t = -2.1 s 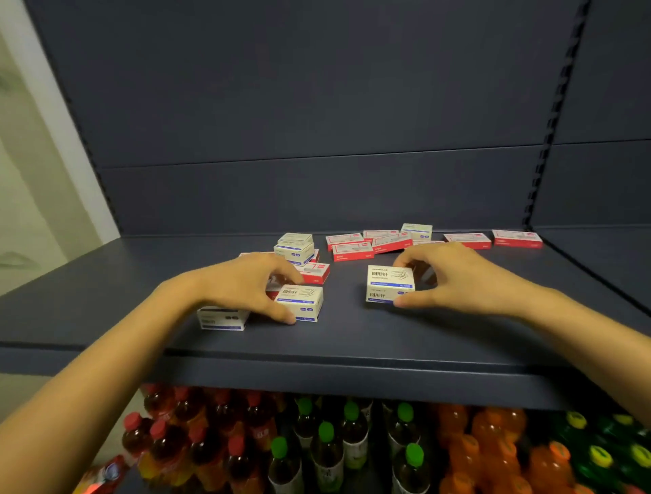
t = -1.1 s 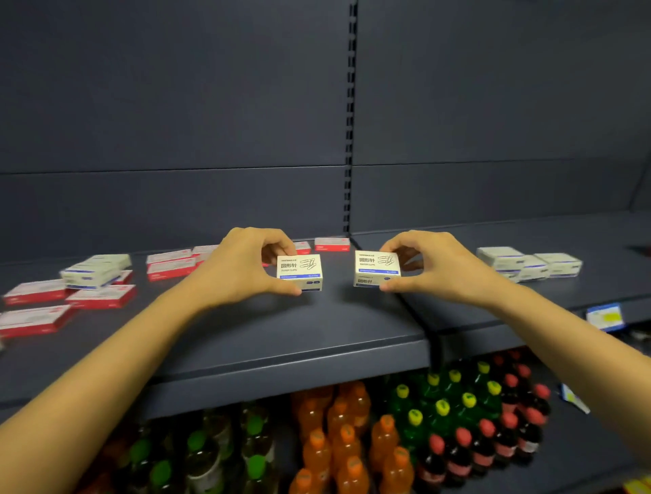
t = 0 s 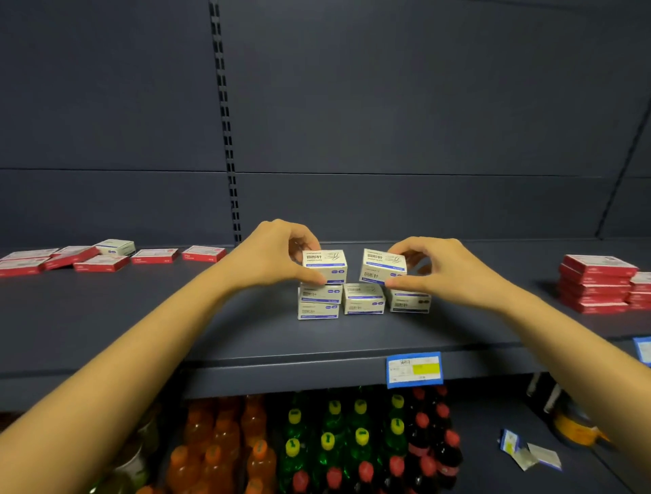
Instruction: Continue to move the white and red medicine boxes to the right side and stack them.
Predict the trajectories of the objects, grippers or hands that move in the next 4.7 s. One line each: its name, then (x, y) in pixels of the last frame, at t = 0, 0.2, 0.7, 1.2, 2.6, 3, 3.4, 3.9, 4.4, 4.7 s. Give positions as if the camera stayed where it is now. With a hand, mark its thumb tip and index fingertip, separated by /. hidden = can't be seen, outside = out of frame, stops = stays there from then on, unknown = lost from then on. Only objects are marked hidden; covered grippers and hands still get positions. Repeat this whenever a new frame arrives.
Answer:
white and blue medicine box: (382, 268) (375, 272) (368, 282) stops
flat red and white box: (101, 264) (101, 264) (101, 264) hidden (98, 263) (104, 263) (110, 257) (114, 249) (171, 240) (279, 230)
flat red and white box: (72, 256) (72, 256) (72, 256) (72, 256) (72, 256) (72, 256) (76, 264) (63, 246) (107, 229) (202, 225)
left hand: (329, 280)/(322, 257) (330, 280)/(324, 260) (326, 277)/(317, 245) (154, 272)/(150, 256) outside (18, 249)/(29, 241) (59, 271)/(82, 252) (51, 253)/(64, 236) (97, 240)/(114, 214) (197, 235)/(206, 207)
right hand: (384, 280)/(382, 257) (378, 284)/(374, 259) (362, 273)/(356, 238) (241, 247)/(231, 220) (90, 268)/(113, 251) (91, 262)/(117, 244) (99, 259)/(124, 242) (102, 253)/(127, 238) (163, 246)/(185, 226) (279, 238)/(291, 216)

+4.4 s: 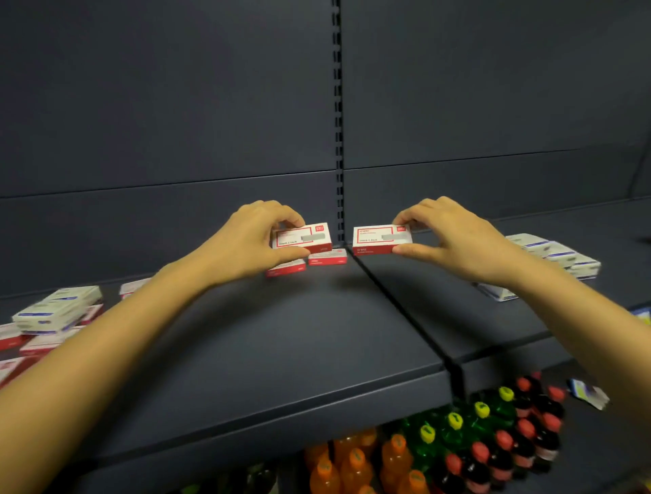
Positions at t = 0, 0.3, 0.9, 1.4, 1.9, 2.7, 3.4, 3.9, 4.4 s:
flat red and white box: (381, 239) (502, 214) (643, 205) outside outside hidden hidden hidden hidden
flat red and white box: (302, 238) (415, 220) (571, 204) outside outside hidden hidden hidden hidden
left hand: (308, 249)/(308, 221) (426, 230)/(415, 201) (590, 213)/(568, 188) outside outside outside/(630, 195) (471, 316)/(425, 304) (323, 312)/(290, 299) (277, 259)/(264, 254)
right hand: (390, 245)/(390, 224) (509, 222)/(497, 201) (647, 215)/(631, 197) outside outside outside (528, 279)/(488, 253) (374, 275)/(355, 258) (331, 263)/(336, 243)

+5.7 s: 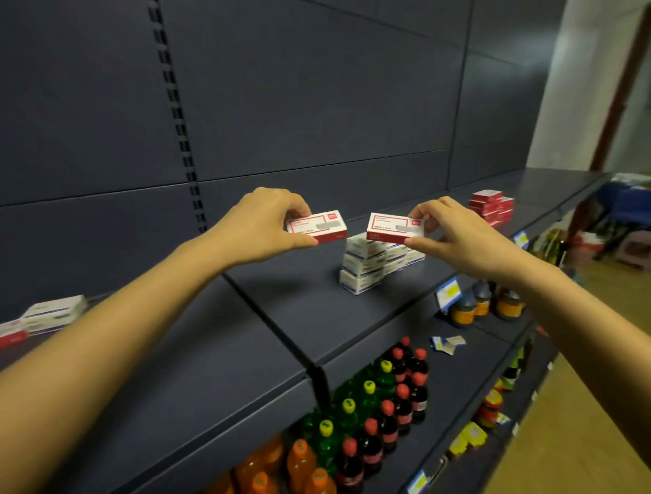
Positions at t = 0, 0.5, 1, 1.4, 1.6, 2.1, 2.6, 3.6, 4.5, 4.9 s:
flat red and white box: (317, 227) (458, 223) (491, 193) (484, 182) (481, 190) (476, 190) (476, 190) hidden hidden hidden
flat red and white box: (395, 228) (522, 224) (550, 201) (520, 186) (505, 189) (489, 198) hidden hidden hidden hidden
white and blue medicine box: (54, 314) (54, 314) (54, 314) (54, 314) (54, 314) (54, 314) (54, 314) (54, 314) (50, 316) (39, 302)
left hand: (320, 238)/(313, 215) (471, 231)/(454, 210) (504, 198)/(489, 185) (497, 184)/(484, 175) (494, 189)/(481, 182) (497, 177)/(478, 175) (462, 189)/(443, 192) (277, 380)/(217, 405) outside outside
right hand: (402, 237)/(405, 215) (538, 230)/(533, 215) (562, 205)/(557, 194) (532, 187)/(525, 180) (519, 189)/(510, 182) (506, 191)/(487, 184) (487, 173)/(468, 167) (301, 301)/(265, 290) (47, 328)/(70, 300) (32, 316)/(51, 286)

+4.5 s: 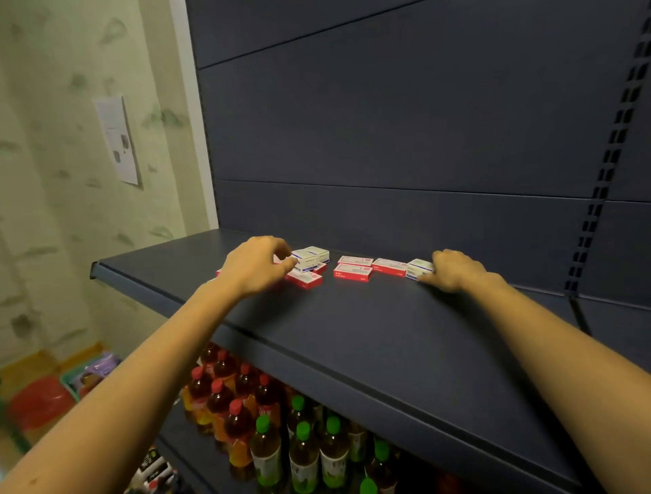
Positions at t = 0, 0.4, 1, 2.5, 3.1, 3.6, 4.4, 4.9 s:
white and blue medicine box: (420, 270) (420, 258) (428, 271) outside outside outside stops
white and blue medicine box: (304, 260) (304, 260) (322, 246) outside outside stops
left hand: (296, 255)/(290, 254) (285, 256)/(298, 238) (317, 255)/(328, 241) outside outside outside (249, 258)/(255, 255) (215, 287)/(228, 268)
right hand: (416, 276)/(435, 266) (414, 265)/(431, 251) (417, 279)/(434, 263) outside outside outside (338, 258)/(344, 242) (311, 249)/(321, 239)

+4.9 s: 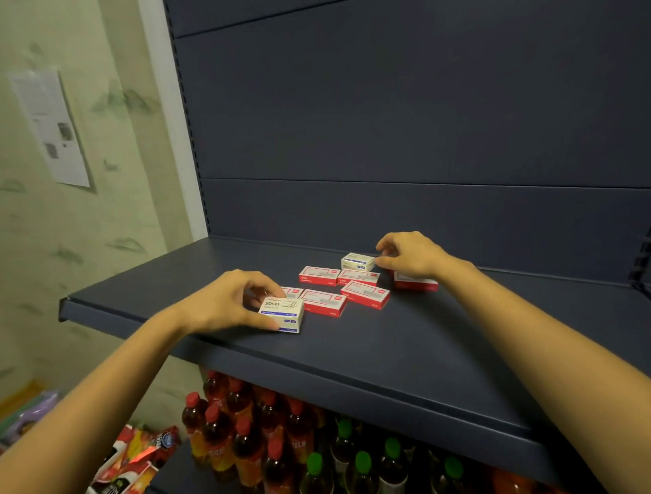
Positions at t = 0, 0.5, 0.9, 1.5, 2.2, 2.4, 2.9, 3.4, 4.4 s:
white and blue medicine box: (282, 315) (283, 284) (364, 282) outside outside outside outside stops
white and blue medicine box: (357, 263) (361, 257) (456, 256) outside outside outside outside stops
left hand: (283, 322)/(291, 296) (289, 294)/(287, 269) (371, 294)/(366, 267) outside outside outside outside outside (389, 286)/(382, 279)
right hand: (372, 259)/(376, 246) (359, 260)/(371, 246) (452, 262)/(460, 246) outside outside outside outside outside (449, 277)/(461, 268)

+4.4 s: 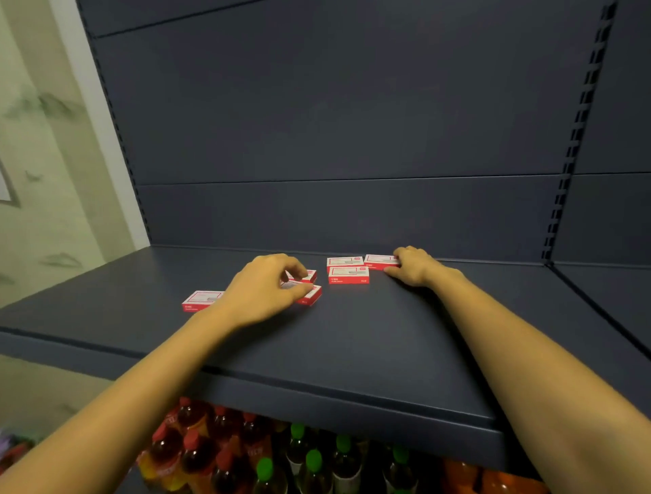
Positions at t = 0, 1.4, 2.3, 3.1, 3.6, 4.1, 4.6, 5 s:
flat red and white box: (349, 275) (440, 266) outside hidden hidden hidden hidden hidden
flat red and white box: (382, 262) (558, 287) hidden hidden hidden hidden hidden hidden
left hand: (311, 281)/(308, 275) (438, 280)/(446, 258) outside unknown
right hand: (382, 269)/(395, 259) (562, 294)/(572, 276) unknown

